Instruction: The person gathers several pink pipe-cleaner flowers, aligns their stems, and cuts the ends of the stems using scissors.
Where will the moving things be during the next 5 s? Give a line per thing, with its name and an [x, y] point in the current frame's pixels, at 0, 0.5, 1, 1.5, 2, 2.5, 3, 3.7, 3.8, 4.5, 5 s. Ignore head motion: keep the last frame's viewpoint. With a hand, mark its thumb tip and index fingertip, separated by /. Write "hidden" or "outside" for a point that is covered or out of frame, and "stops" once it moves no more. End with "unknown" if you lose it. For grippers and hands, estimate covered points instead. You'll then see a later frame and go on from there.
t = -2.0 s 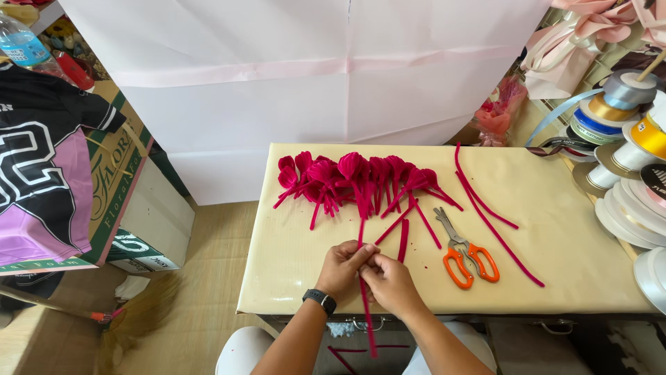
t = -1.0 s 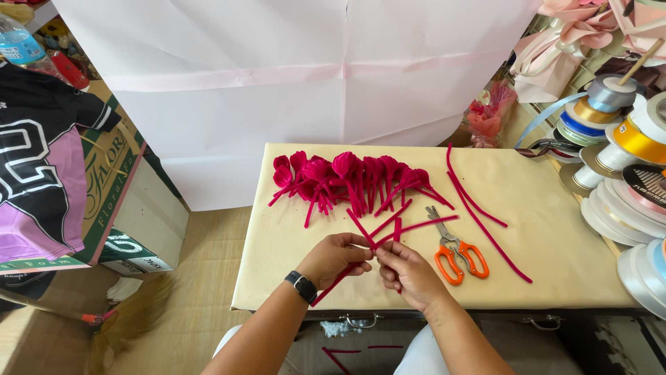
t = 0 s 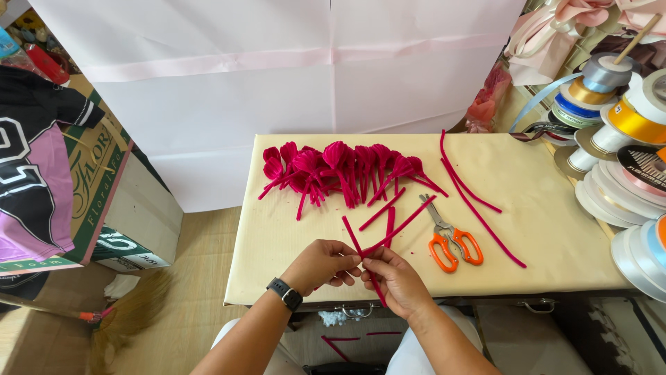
long pink pipe cleaner (petal base): [363, 254] [365, 253] [373, 251] [373, 244] [374, 245] [379, 265] [381, 273] [381, 275] [383, 275] [385, 273] [344, 243]
short pink pipe cleaner: [363, 258] [366, 258] [376, 252] [374, 246] [373, 246] [377, 270] [382, 291] [383, 299] [383, 283] [385, 300] [349, 270]
short pink pipe cleaner: [389, 226] [389, 226] [389, 226] [389, 226] [389, 226] [389, 226] [389, 226] [389, 226] [389, 226] [389, 226] [386, 251]
left hand: [360, 258]/[359, 263] [362, 255]/[357, 262] [361, 258]/[364, 257] [369, 249]/[369, 252] [372, 246]/[368, 253] [377, 266]/[373, 270] [377, 281]/[372, 287] [377, 278]/[372, 285] [378, 277]/[369, 283] [384, 270]/[378, 275] [342, 247]/[341, 249]
right hand: [365, 263]/[364, 257] [367, 259]/[364, 253] [378, 253]/[375, 247] [377, 248]/[375, 243] [374, 249]/[375, 245] [383, 272]/[375, 252] [389, 278]/[378, 269] [386, 283]/[380, 273] [386, 275]/[393, 282] [386, 271]/[389, 282] [395, 247]/[386, 243]

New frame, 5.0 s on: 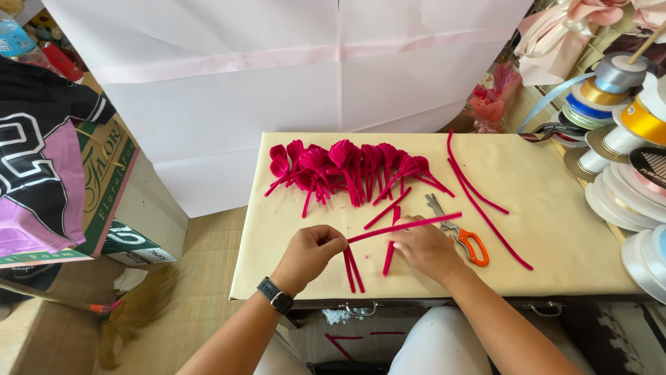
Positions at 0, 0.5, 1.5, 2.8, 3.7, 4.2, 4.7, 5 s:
long pink pipe cleaner (petal base): [348, 242] [338, 221] [360, 227] [382, 276] [382, 279] [379, 275] [350, 243] [334, 233]
short pink pipe cleaner: [353, 269] [352, 244] [376, 259] hidden hidden hidden hidden hidden
short pink pipe cleaner: [390, 250] [416, 194] [366, 232] [397, 303] [391, 290] [387, 301] hidden hidden
short pink pipe cleaner: [396, 217] [396, 217] [396, 217] [396, 217] [396, 217] [396, 217] [396, 217] [410, 196]
left hand: [345, 246]/[345, 248] [337, 225]/[338, 227] [361, 232]/[359, 233] [375, 277]/[368, 289] [377, 288]/[379, 293] [377, 277]/[370, 286] [349, 248]/[348, 248] [336, 236]/[335, 240]
right hand: [399, 246]/[390, 243] [421, 199]/[413, 187] [370, 244]/[378, 233] [382, 274]/[386, 288] [386, 286]/[384, 278] [382, 275]/[381, 280] [412, 226]/[411, 220] [422, 214]/[422, 210]

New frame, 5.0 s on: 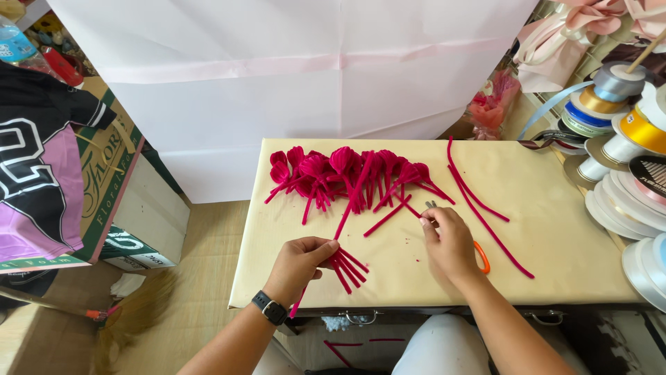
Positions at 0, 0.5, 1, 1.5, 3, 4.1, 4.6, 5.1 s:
long pink pipe cleaner (petal base): [335, 242] [363, 255] [371, 258] [376, 261] [386, 292] [380, 273] [381, 268] [372, 237]
short pink pipe cleaner: [417, 214] [386, 250] [397, 261] [407, 272] [411, 321] [393, 292] [400, 305] [391, 263]
left hand: [337, 245]/[336, 248] [363, 260]/[361, 260] [372, 262]/[376, 268] [377, 265]/[380, 270] [389, 301]/[388, 303] [383, 279]/[381, 282] [378, 276]/[379, 275] [370, 243]/[369, 240]
right hand: [423, 222]/[424, 218] [369, 262]/[383, 255] [374, 271]/[390, 264] [384, 269]/[393, 266] [393, 280]/[385, 275] [386, 274]/[376, 262] [382, 274]/[383, 272] [377, 240]/[372, 246]

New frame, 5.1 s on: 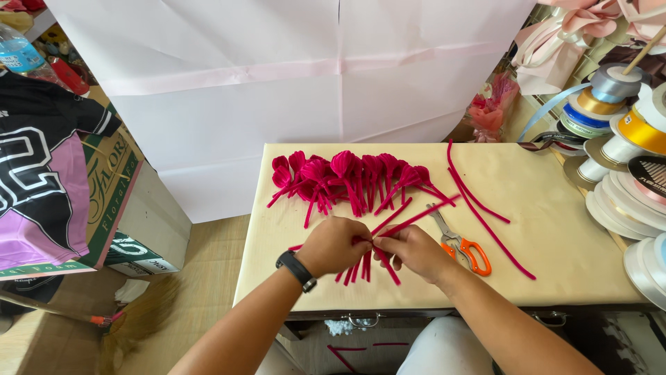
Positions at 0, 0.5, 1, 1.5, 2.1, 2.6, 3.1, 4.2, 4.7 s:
long pink pipe cleaner (petal base): [373, 240] [375, 250] [375, 250] [375, 243] [349, 238] [340, 241] [362, 243] [367, 248] [372, 286]
short pink pipe cleaner: [391, 218] [391, 218] [391, 218] [391, 218] [387, 220] [414, 221] [362, 246] [366, 248] [370, 291]
left hand: [370, 246]/[370, 243] [373, 259]/[371, 254] [371, 257]/[372, 256] [373, 250]/[374, 244] [349, 242]/[350, 242] [341, 246]/[342, 245] [362, 252]/[361, 246] [369, 252]/[367, 253] [372, 291]/[368, 295]
right hand: [378, 242]/[373, 248] [375, 252]/[371, 246] [377, 250]/[372, 245] [380, 248]/[378, 250] [398, 223]/[395, 216] [421, 233]/[425, 223] [371, 254]/[375, 242] [374, 263]/[382, 249] [383, 289]/[369, 277]

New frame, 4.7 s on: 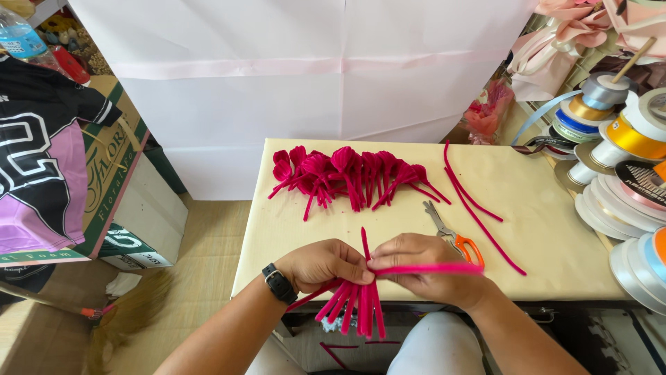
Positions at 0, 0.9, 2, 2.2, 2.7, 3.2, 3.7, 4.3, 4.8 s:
long pink pipe cleaner (petal base): [370, 274] [376, 281] [379, 288] [380, 290] [364, 243] [343, 256] stops
short pink pipe cleaner: [370, 276] [394, 304] [380, 286] [383, 292] hidden hidden hidden hidden hidden
left hand: [370, 280]/[366, 284] [375, 290]/[374, 292] [377, 294]/[370, 300] [379, 304]/[375, 306] [359, 246]/[357, 242] [356, 280]/[351, 248] [353, 283]/[345, 250] [361, 278]/[343, 251] [356, 275]/[341, 252]
right hand: [382, 276]/[369, 265] [390, 289]/[382, 281] [384, 290]/[387, 281] [384, 297]/[381, 286] [366, 241]/[366, 246] [359, 242]/[352, 231] [355, 283]/[354, 274] [362, 254]/[356, 252] [362, 253]/[356, 250]

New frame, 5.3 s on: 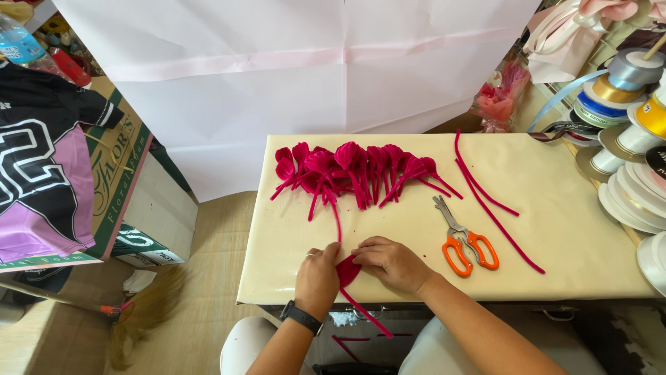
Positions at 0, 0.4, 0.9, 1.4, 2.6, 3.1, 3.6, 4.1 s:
long pink pipe cleaner (petal base): [344, 271] [344, 270] [343, 267] [351, 265] [356, 260] [342, 270] [345, 285] [350, 283]
left hand: [328, 265]/[338, 248] [333, 268]/[345, 252] [344, 285]/[338, 255] [351, 276]/[346, 253] [379, 300]/[355, 252] [323, 244]/[328, 237] [362, 275]/[366, 273] [365, 275]/[368, 274]
right hand: [362, 262]/[353, 263] [360, 259]/[352, 259] [362, 262]/[349, 257] [359, 263]/[348, 256] [365, 256]/[368, 258] [364, 265]/[370, 271] [368, 274]/[371, 273] [372, 265]/[374, 267]

